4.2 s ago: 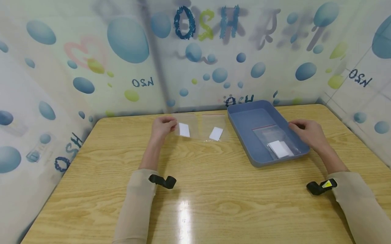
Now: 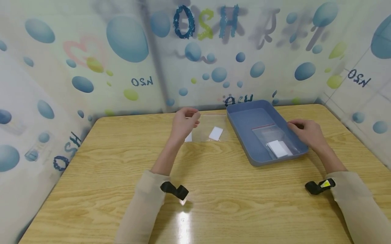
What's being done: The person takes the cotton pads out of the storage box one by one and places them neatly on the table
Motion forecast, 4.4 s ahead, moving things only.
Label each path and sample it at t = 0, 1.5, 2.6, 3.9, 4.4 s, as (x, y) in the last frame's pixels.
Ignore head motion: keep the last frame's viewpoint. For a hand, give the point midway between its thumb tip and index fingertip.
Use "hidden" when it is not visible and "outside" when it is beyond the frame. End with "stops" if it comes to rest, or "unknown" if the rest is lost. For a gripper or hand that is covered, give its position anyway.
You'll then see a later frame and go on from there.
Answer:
left hand: (195, 113) (230, 121) (251, 128) (257, 135) (261, 135)

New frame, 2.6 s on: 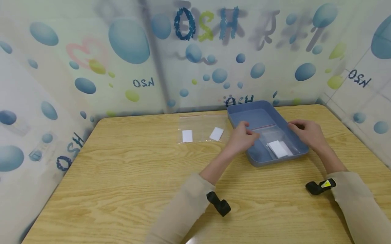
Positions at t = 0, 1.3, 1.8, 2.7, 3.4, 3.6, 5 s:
cotton pad in clear zip bag: (272, 142) (273, 142) (273, 141) (276, 140) (277, 143) (275, 140) (244, 133)
left hand: (251, 129) (257, 135) (261, 136) (268, 134) (268, 131) (266, 128) (236, 121)

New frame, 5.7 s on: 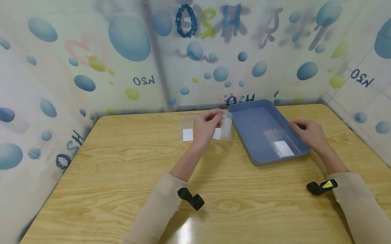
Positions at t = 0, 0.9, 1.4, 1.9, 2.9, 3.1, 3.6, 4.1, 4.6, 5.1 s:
cotton pad in clear zip bag: (226, 125) (208, 121) (198, 121) (189, 119) (172, 122) (169, 124) (166, 127) stops
left hand: (220, 113) (198, 109) (187, 109) (177, 109) (161, 113) (158, 114) (155, 117) (152, 121) (149, 124) (151, 127)

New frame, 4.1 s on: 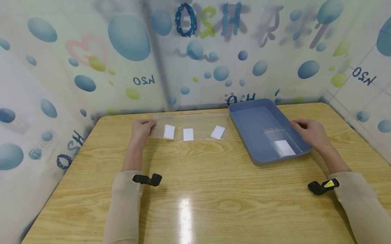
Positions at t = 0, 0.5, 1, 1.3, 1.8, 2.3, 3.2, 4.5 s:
left hand: (152, 121) (149, 124) (151, 126) (151, 127) (150, 126) (151, 121) (159, 112) (179, 107)

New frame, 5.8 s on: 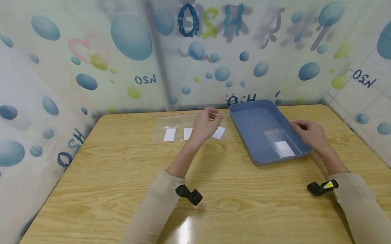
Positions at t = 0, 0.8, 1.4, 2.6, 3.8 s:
left hand: (217, 114) (234, 116) (248, 120) (265, 132) (270, 138)

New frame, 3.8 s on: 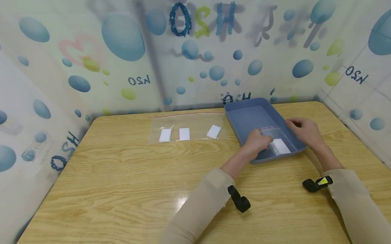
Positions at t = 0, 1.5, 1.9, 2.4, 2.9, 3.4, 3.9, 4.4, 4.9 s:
cotton pad in clear zip bag: (276, 141) (278, 140) (278, 137) (277, 134) (273, 131) (265, 129) (253, 128) (242, 126) (235, 126)
left hand: (265, 136) (267, 136) (267, 132) (267, 130) (263, 128) (254, 126) (242, 125) (231, 124) (223, 124)

